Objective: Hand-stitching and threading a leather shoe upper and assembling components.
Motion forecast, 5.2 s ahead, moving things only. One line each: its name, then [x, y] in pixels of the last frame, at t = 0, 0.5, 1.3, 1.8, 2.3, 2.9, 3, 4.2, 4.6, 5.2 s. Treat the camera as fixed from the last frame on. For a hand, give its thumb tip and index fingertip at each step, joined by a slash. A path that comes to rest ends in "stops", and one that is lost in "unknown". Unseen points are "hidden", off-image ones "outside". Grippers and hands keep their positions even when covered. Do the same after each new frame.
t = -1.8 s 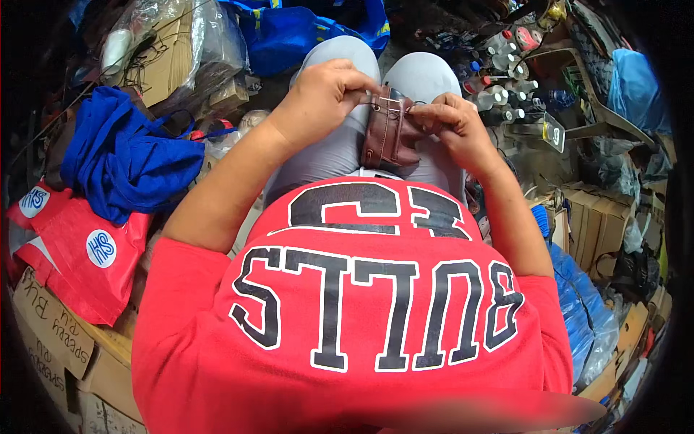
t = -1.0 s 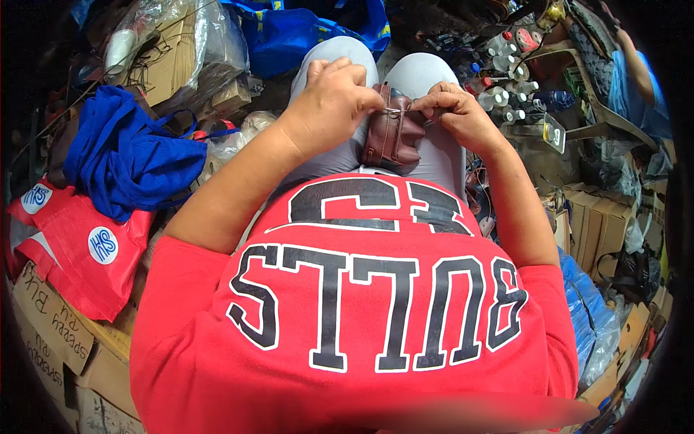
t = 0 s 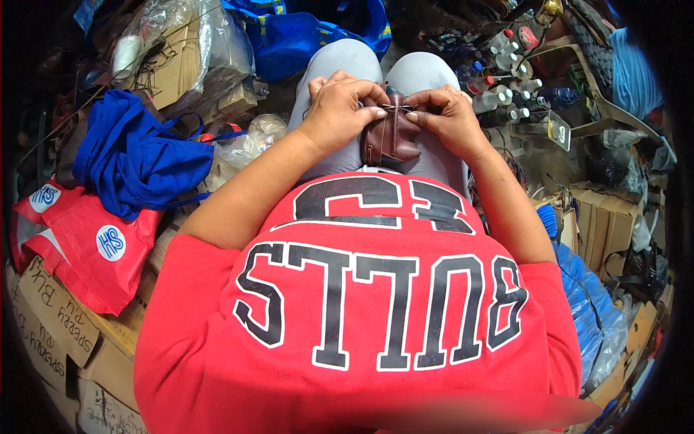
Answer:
dark stitching thread: [406, 107] [412, 101] [423, 91] [437, 112] [354, 120] [353, 118] [351, 119] [353, 122] [353, 124] hidden
steel sewing needle: [404, 111] [414, 108] [474, 51] hidden hidden [419, 126] [422, 118] [410, 106] [410, 112] [389, 124]
steel sewing needle: [387, 107] [382, 107] [328, 51] hidden hidden hidden hidden hidden hidden hidden
left hand: [380, 113]/[383, 105] [366, 112]/[363, 106] [296, 32]/[309, 40] [290, 59]/[293, 55] [392, 120]/[408, 103] [396, 115]/[403, 96] [397, 115]/[404, 96] [394, 114]/[404, 93] [392, 116]/[400, 96] [363, 96]/[387, 79]
right hand: [410, 117]/[408, 106] [422, 113]/[426, 107] [491, 53]/[470, 56] [490, 99]/[485, 98] [424, 124]/[428, 111] [434, 133]/[433, 129] [433, 129]/[432, 124] [431, 107]/[424, 105] [420, 126]/[418, 118] [415, 139]/[406, 127]

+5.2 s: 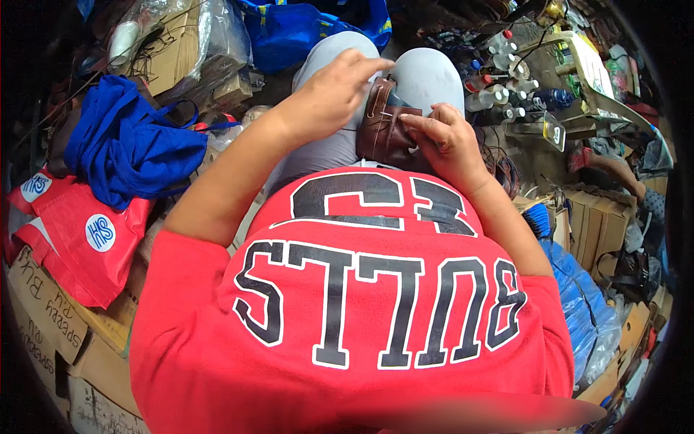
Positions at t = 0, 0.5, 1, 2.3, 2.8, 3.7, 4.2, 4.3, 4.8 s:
dark stitching thread: hidden hidden hidden hidden hidden hidden [421, 98] [434, 105] [439, 116]
steel sewing needle: [389, 115] [395, 114] [396, 114] [400, 108] [381, 107] [343, 75] [310, 51] hidden hidden
steel sewing needle: hidden [386, 111] hidden [385, 109] [391, 107] [442, 83] [473, 71] [467, 75] [438, 92]
left hand: [364, 86]/[389, 70] [362, 113]/[377, 107] [370, 117]/[383, 113] [365, 115]/[378, 106] [375, 111]/[378, 103] [360, 119]/[373, 115] [287, 32]/[297, 37] [283, 34]/[287, 47] [351, 72]/[361, 58]
right hand: [415, 131]/[406, 119] [440, 119]/[412, 110] [443, 117]/[412, 109] [413, 117]/[405, 104] [397, 109]/[399, 105] [421, 112]/[419, 110] [493, 57]/[481, 62] [502, 68]/[488, 75] [473, 119]/[468, 109]

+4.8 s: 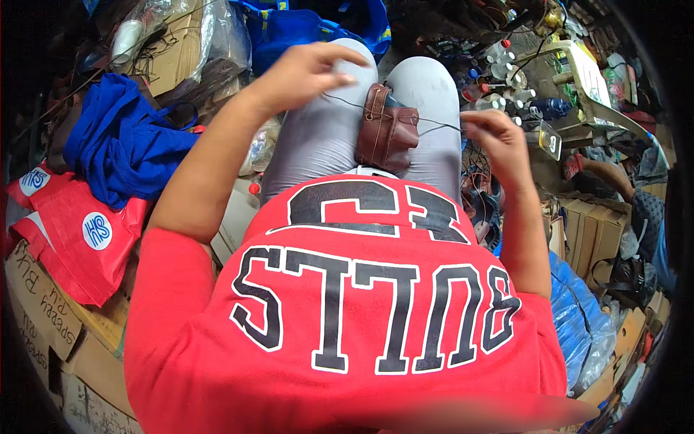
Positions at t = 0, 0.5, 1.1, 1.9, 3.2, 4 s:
dark stitching thread: [436, 125] [345, 109] [345, 110] hidden hidden hidden
steel sewing needle: [435, 101] [407, 118] [409, 118] [399, 117] stops
left hand: [350, 79]/[360, 66] [380, 107]/[391, 94] [381, 107]/[391, 95] [374, 113]/[387, 100] [364, 117]/[379, 112] [368, 116]/[385, 110]
right hand: [469, 128]/[465, 118] [425, 124]/[420, 117] [425, 125]/[419, 117] [408, 124]/[405, 116] [432, 127]/[406, 118] [423, 126]/[401, 116]

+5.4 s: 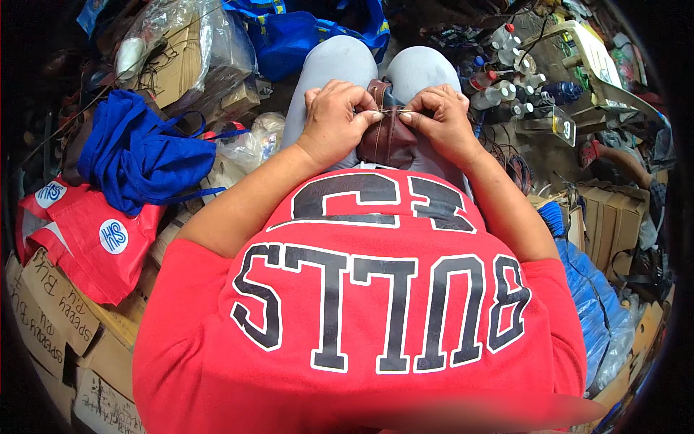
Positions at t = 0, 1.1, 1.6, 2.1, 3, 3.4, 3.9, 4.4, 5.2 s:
brown leather shoe upper: [388, 132] [382, 131] [382, 125] [382, 125] [378, 126] [379, 124] [380, 128] [383, 131] [366, 80]
dark stitching thread: hidden hidden [412, 97] [434, 111] [340, 107] [389, 91] [395, 92] [399, 91] [345, 74]
steel sewing needle: [400, 111] hidden [475, 61] hidden hidden hidden [391, 128] [393, 130] hidden
steel sewing needle: [385, 112] hidden [341, 62] hidden hidden [360, 85] [383, 107] hidden hidden
left hand: [376, 118]/[367, 113] [351, 114]/[366, 112] [319, 37]/[332, 46] [226, 75]/[233, 73] [337, 71]/[345, 60] [353, 94]/[361, 83] [362, 108]/[371, 102] [375, 110]/[379, 106] [415, 136]/[418, 134]
right hand: [405, 117]/[413, 115] [421, 117]/[414, 115] [501, 48]/[485, 55] [545, 103]/[538, 104] [384, 114]/[383, 102] [400, 128]/[399, 109] [405, 131]/[405, 126] [402, 134]/[404, 127] [420, 118]/[422, 108]

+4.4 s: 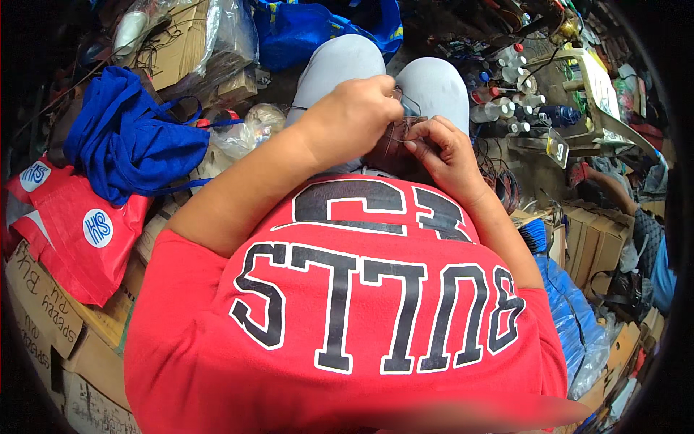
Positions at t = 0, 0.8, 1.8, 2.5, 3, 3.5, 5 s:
brown leather shoe upper: [393, 142] [381, 88] [392, 124] [400, 129] [395, 128] stops
dark stitching thread: [412, 103] [359, 77] [335, 98] [408, 90] [355, 95] [348, 90] [343, 80]
left hand: [386, 119]/[391, 116] [425, 152]/[427, 149] [375, 62]/[380, 57] [379, 97]/[374, 74] [334, 95]/[323, 94] [322, 86]/[313, 86] [285, 52]/[303, 42]
right hand: [409, 146]/[412, 140] [428, 131]/[430, 122] [422, 135]/[426, 115] [435, 138]/[439, 132] [426, 142]/[427, 133] [460, 161]/[460, 158] [515, 133]/[520, 121]

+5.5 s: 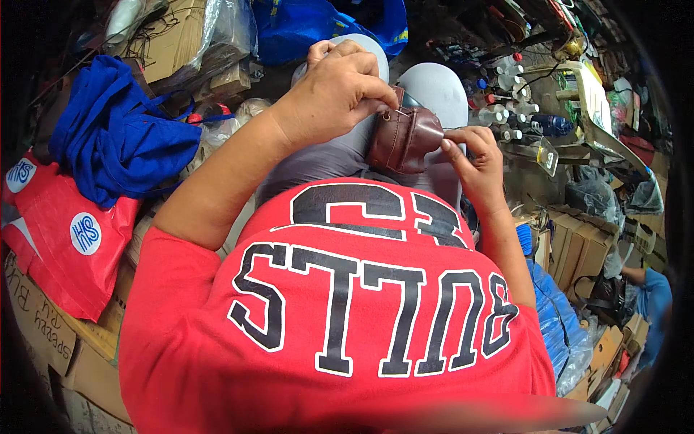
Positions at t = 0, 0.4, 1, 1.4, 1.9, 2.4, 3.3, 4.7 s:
brown leather shoe upper: [404, 136] [406, 141] [396, 138] [396, 137] [417, 132] [421, 135] [417, 147] [417, 147]
dark stitching thread: [450, 129] hidden hidden hidden hidden [455, 130] [458, 135] [476, 140]
left hand: [379, 106]/[390, 106] [392, 107]/[399, 111] [384, 98]/[391, 100] [393, 109]/[396, 103] [407, 168]/[418, 104] [409, 157]/[416, 103] [528, 154]/[512, 152] [525, 41]/[519, 48]
right hand: [446, 144]/[447, 136] [435, 147]/[438, 130] [423, 148]/[427, 127] [421, 145]/[423, 128] [434, 147]/[434, 136] [518, 164]/[514, 160] [521, 164]/[519, 152] [549, 175]/[541, 173]

